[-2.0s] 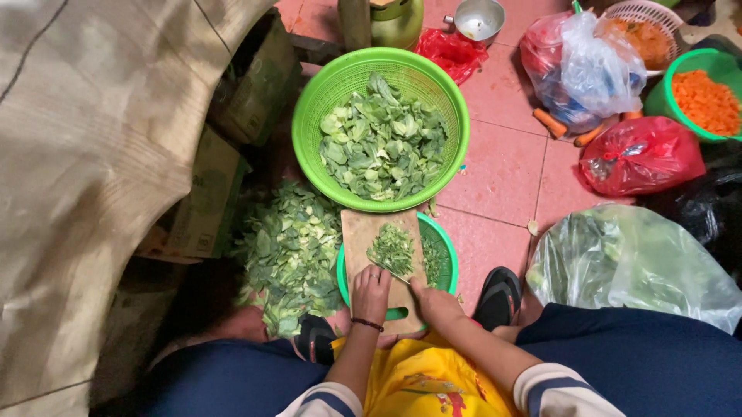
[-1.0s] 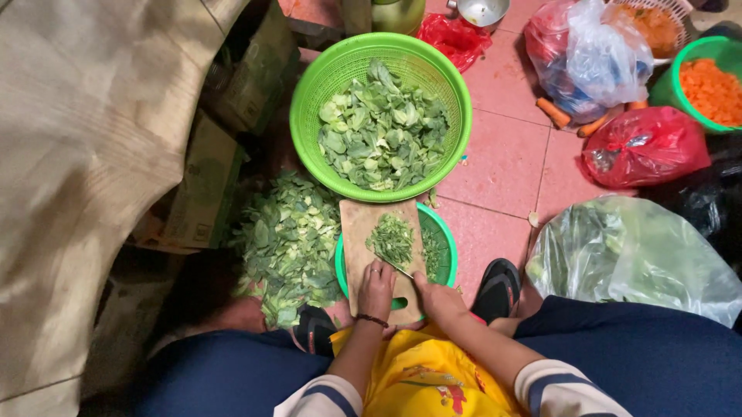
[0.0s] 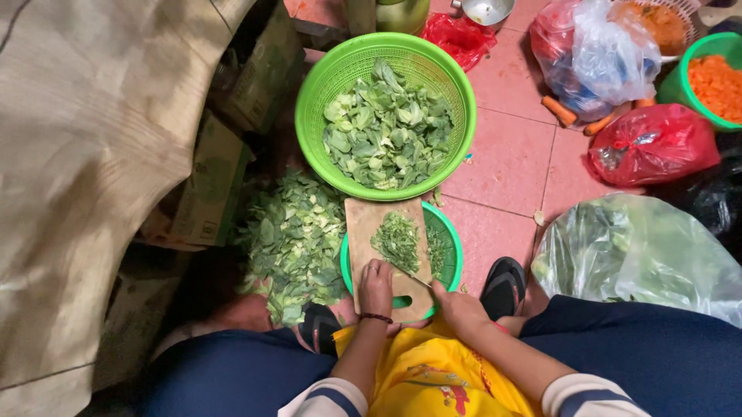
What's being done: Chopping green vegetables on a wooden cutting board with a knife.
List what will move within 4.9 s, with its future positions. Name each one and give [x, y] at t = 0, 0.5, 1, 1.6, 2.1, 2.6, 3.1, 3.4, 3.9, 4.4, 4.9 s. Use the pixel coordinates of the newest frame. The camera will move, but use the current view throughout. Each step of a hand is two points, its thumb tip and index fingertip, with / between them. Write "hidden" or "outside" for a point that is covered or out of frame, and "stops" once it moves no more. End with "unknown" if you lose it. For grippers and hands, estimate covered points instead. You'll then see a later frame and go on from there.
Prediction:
knife with red handle: [423, 284] [410, 282] [406, 286] [405, 289] [406, 292] [428, 292] [427, 283] [437, 277] [440, 279] [451, 265] [436, 264]
wooden cutting board: [388, 259] [388, 259] [388, 259] [388, 259] [388, 259] [390, 261] [390, 260] [389, 266] [367, 288] [342, 281] [341, 279]
pile of chopped greens: [397, 241] [397, 242] [395, 243] [396, 244] [398, 246] [398, 246] [398, 246] [398, 249] [432, 251] stops
left hand: [390, 273]/[389, 271] [385, 274]/[386, 271] [383, 271]/[382, 271] [378, 273]/[379, 271] [378, 269]/[376, 270] [357, 266]/[352, 261] [362, 265]/[343, 254] [361, 273]/[354, 263] [355, 282]/[345, 271] [320, 284]/[317, 271] [317, 284]/[316, 271]
right hand: [434, 318]/[436, 292] [427, 301]/[423, 290] [427, 303]/[424, 293] [425, 306]/[422, 297] [425, 309]/[424, 302] [452, 310]/[449, 300] [446, 301]/[444, 294] [458, 301]/[459, 292] [462, 299]/[462, 294] [457, 272]/[460, 276] [442, 269]/[444, 273]

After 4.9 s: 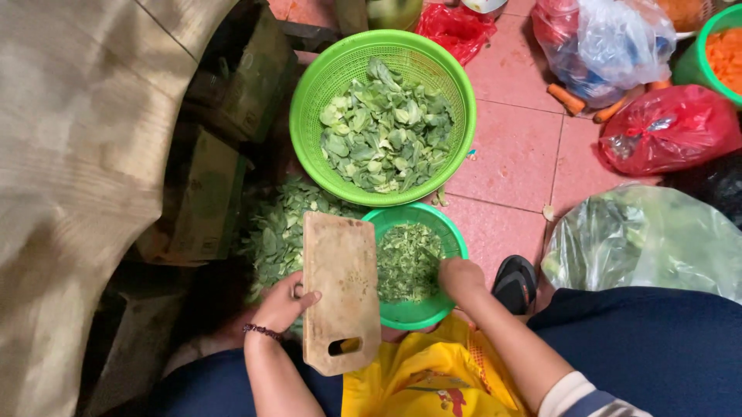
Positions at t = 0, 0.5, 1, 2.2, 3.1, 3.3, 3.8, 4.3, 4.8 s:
knife with red handle: [441, 266] [455, 275] [458, 278] [461, 277] [444, 248] [438, 257] [425, 245] [408, 244] [428, 229]
wooden cutting board: [341, 292] [379, 279] [388, 287] stops
handful of green leaves: hidden hidden [339, 157] [343, 155] [388, 265] [391, 270] [386, 271] [383, 274] [391, 274]
left hand: [318, 296]/[317, 282] [350, 285]/[335, 281] [351, 172]/[338, 163] [363, 166]/[356, 159] [391, 268]/[379, 265] [389, 271]/[376, 258] [364, 286]/[350, 272] [370, 285]/[364, 276] [357, 263]/[346, 255]
right hand: [446, 272]/[449, 275] [484, 284]/[474, 276] [480, 286]/[468, 280] [475, 282]/[471, 280] [468, 259]/[466, 258] [461, 266]/[458, 264] [450, 270]/[444, 256] [407, 275]/[413, 271] [421, 261]/[425, 264]

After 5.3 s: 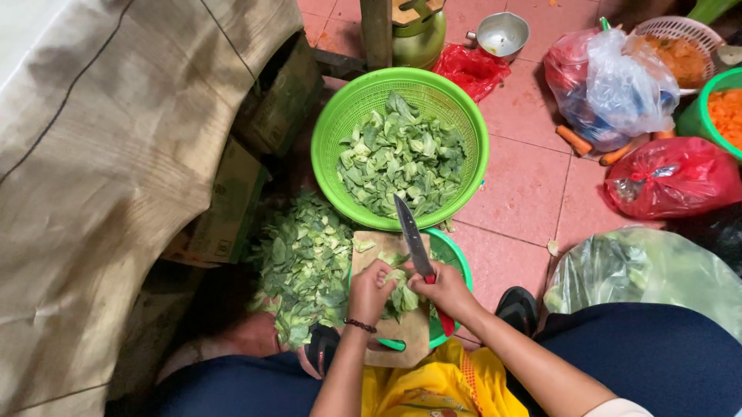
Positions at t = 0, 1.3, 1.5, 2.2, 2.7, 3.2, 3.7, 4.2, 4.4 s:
knife with red handle: [419, 249] [427, 246] [434, 252] [429, 247] [428, 244] [427, 248] [428, 232] [439, 237] [423, 242]
handful of green leaves: [400, 290] [408, 288] [404, 291] [414, 287] [406, 291] [407, 290] [417, 280] [429, 281] [422, 287]
left hand: [393, 280]/[388, 272] [406, 273]/[408, 273] [384, 263]/[378, 258] [405, 274]/[408, 270] [378, 255]/[380, 247] [380, 258]/[380, 254] [403, 261]/[410, 257] [409, 270]/[410, 264] [416, 269]/[414, 265]
right hand: [412, 284]/[409, 271] [421, 274]/[420, 268] [433, 275]/[443, 276] [427, 274]/[440, 273] [426, 272]/[434, 270] [421, 275]/[426, 273] [423, 258]/[424, 250] [440, 264]/[448, 262] [424, 272]/[433, 268]

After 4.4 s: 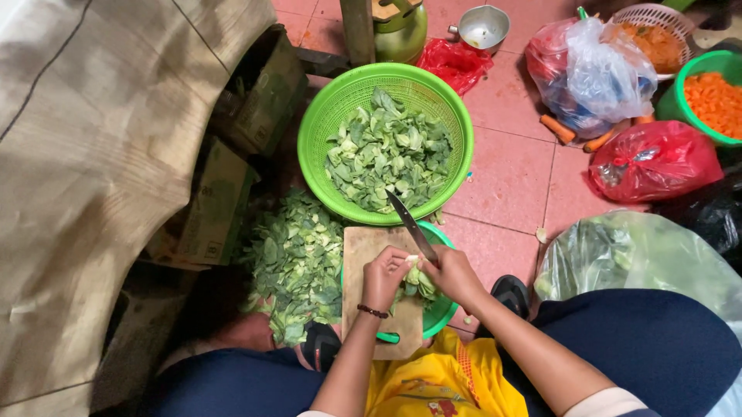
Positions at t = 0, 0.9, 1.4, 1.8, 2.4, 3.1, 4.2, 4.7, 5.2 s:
knife with red handle: [417, 235] [414, 250] [414, 240] [402, 233] [389, 249] [406, 246] [381, 255] [412, 241] [405, 264]
handful of green leaves: [417, 279] [411, 288] [405, 280] [395, 277] [344, 265] [363, 271] [341, 259] [390, 285] [391, 280]
left hand: [411, 262]/[409, 258] [397, 277]/[390, 268] [394, 269]/[397, 259] [393, 267]/[398, 255] [346, 266]/[332, 251] [366, 272]/[351, 259] [346, 260]/[327, 252] [379, 283]/[388, 266] [375, 282]/[379, 261]
right hand: [419, 265]/[428, 260] [418, 274]/[427, 271] [409, 266]/[415, 258] [398, 261]/[397, 250] [398, 272]/[399, 267] [398, 276]/[403, 261] [387, 284]/[387, 266] [414, 263]/[414, 257] [408, 295]/[414, 282]

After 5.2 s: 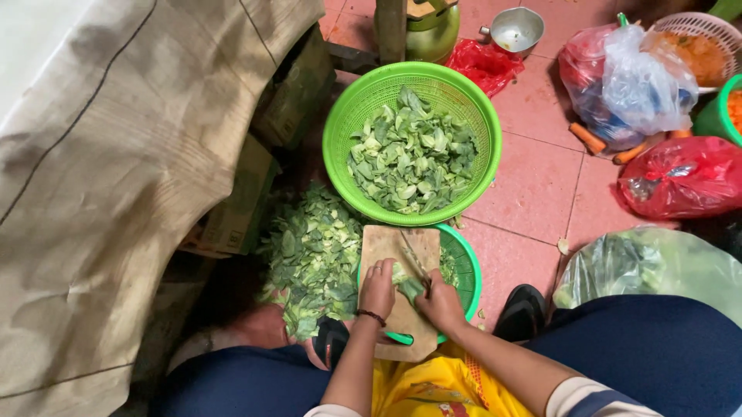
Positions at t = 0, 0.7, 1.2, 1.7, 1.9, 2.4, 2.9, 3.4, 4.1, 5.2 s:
knife with red handle: [419, 265] [416, 244] [435, 269] [428, 280] [427, 280] [425, 270] [422, 277] stops
handful of green leaves: [405, 281] [406, 277] [404, 271] [410, 269] [407, 271] [401, 263] [401, 265] [398, 269] [403, 266] [407, 262]
left hand: [388, 282]/[393, 262] [408, 291]/[402, 262] [398, 275]/[397, 250] [420, 282]/[410, 256] [413, 275]/[413, 259] [403, 265]/[403, 261] [406, 267]/[406, 261] [401, 270]/[399, 264] stops
right hand: [420, 297]/[427, 284] [420, 267]/[427, 258] [449, 291]/[452, 284] [445, 312]/[445, 302] [445, 311]/[445, 302] [443, 298]/[440, 288] [444, 309]/[443, 298] [440, 306]/[438, 296] [439, 296]/[435, 283] [439, 305]/[434, 293]

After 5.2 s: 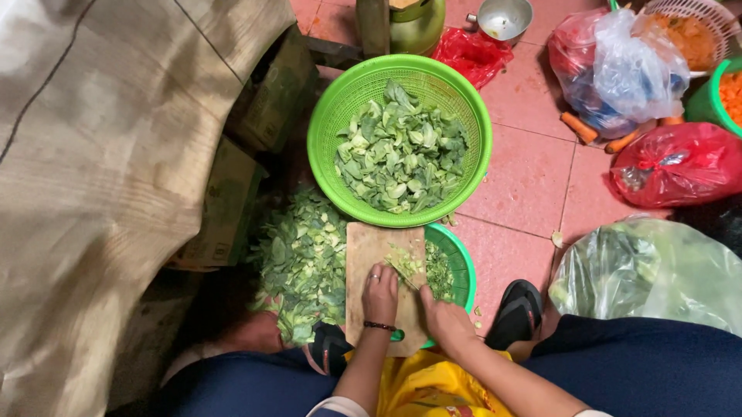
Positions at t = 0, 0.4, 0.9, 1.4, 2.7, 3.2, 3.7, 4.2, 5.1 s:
left hand: [394, 275]/[391, 271] [403, 288]/[397, 273] [397, 286]/[395, 274] [399, 285]/[397, 277] [398, 283]/[397, 278] [399, 291]/[396, 279] [402, 294]/[395, 277] [395, 281]/[393, 277] [394, 284]/[394, 279]
right hand: [436, 310]/[430, 297] [427, 296]/[424, 286] [439, 305]/[434, 295] [438, 311]/[436, 300] [438, 314]/[436, 304] [430, 305]/[426, 292] [439, 309]/[436, 301] stops

